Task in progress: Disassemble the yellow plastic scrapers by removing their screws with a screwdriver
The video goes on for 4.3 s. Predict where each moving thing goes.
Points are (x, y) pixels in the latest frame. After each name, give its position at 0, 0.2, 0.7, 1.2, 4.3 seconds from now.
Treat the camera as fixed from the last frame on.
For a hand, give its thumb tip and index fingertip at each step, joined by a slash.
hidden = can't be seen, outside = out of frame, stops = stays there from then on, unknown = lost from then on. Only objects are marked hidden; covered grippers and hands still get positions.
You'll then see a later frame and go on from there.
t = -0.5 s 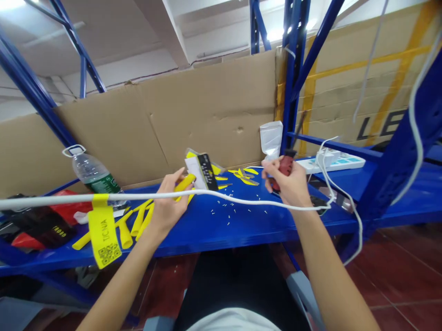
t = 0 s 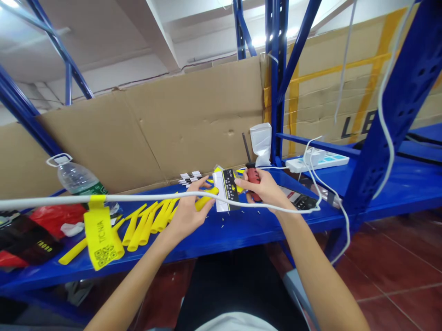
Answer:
red and black screwdriver: (251, 171) (249, 171) (248, 171) (266, 165) (300, 166)
yellow plastic scraper: (213, 193) (212, 191) (216, 186) (227, 178) (245, 183)
black and white packaging sleeve: (226, 188) (224, 188) (224, 186) (212, 192) (191, 174)
left hand: (211, 199)/(209, 176) (215, 206)/(210, 174) (223, 209)/(217, 170) (211, 208)/(207, 180) (187, 176)/(184, 182)
right hand: (231, 182)/(246, 181) (229, 182)/(244, 180) (227, 181)/(243, 180) (241, 170)/(258, 171) (264, 169)/(286, 179)

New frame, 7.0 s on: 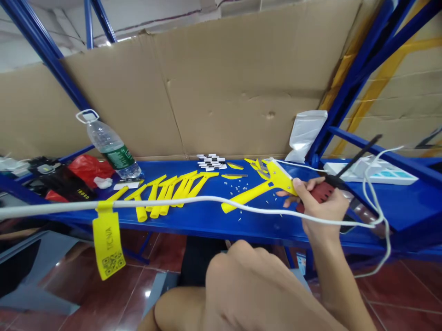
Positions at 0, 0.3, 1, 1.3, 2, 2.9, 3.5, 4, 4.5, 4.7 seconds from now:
red and black screwdriver: (330, 184) (322, 187) (255, 186) (258, 187) (254, 187) (252, 188) (250, 188) (249, 188) (259, 186) (258, 185)
yellow plastic scraper: (262, 188) (253, 198) (207, 200) (208, 202) (208, 204) (208, 204) (208, 204) (208, 204) (216, 195) (218, 196)
right hand: (290, 179)/(307, 190) (281, 184)/(298, 191) (258, 180)/(259, 188) (256, 183)/(262, 180) (251, 185)/(257, 181) (250, 186)/(256, 182) (251, 185)/(256, 182) (250, 186)/(255, 183) (261, 179)/(264, 181) (261, 181)/(264, 180)

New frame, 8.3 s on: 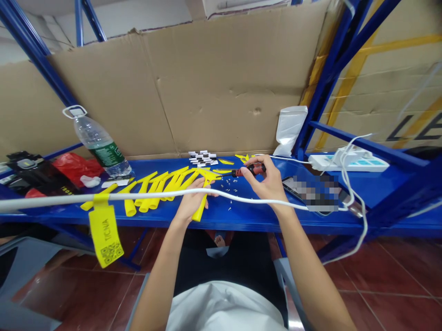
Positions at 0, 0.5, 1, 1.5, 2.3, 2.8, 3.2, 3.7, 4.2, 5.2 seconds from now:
red and black screwdriver: (241, 172) (242, 172) (243, 173) (242, 173) (240, 174) (237, 174) (245, 180) (322, 186) (319, 179) (300, 169)
left hand: (213, 184)/(210, 177) (213, 185)/(210, 178) (215, 185)/(211, 176) (214, 185)/(212, 177) (212, 184)/(209, 177) (210, 185)/(204, 182) (209, 183)/(203, 180) (211, 189)/(206, 181) (212, 186)/(205, 180) (216, 174)/(209, 182)
right hand: (244, 169)/(248, 165) (245, 167)/(249, 165) (245, 168)/(251, 164) (246, 168)/(250, 164) (242, 172)/(244, 166) (239, 170)/(242, 169) (248, 183)/(250, 179) (316, 191)/(328, 188) (317, 188)/(329, 189) (300, 177)/(308, 174)

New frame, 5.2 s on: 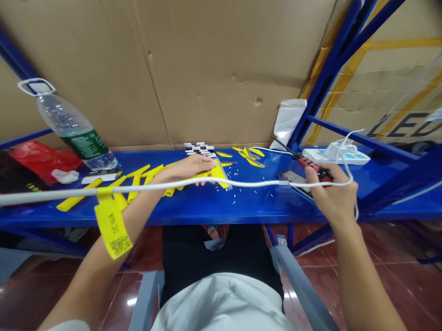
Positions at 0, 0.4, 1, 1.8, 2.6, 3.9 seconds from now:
red and black screwdriver: (304, 162) (262, 167) (245, 169) (242, 167) (234, 144) (213, 139)
left hand: (222, 167)/(213, 176) (220, 162)/(205, 168) unknown
right hand: (305, 169)/(310, 167) (264, 170)/(266, 167) (248, 175)/(247, 172) (245, 174)/(247, 165) (226, 142)/(232, 138) (209, 134)/(209, 133)

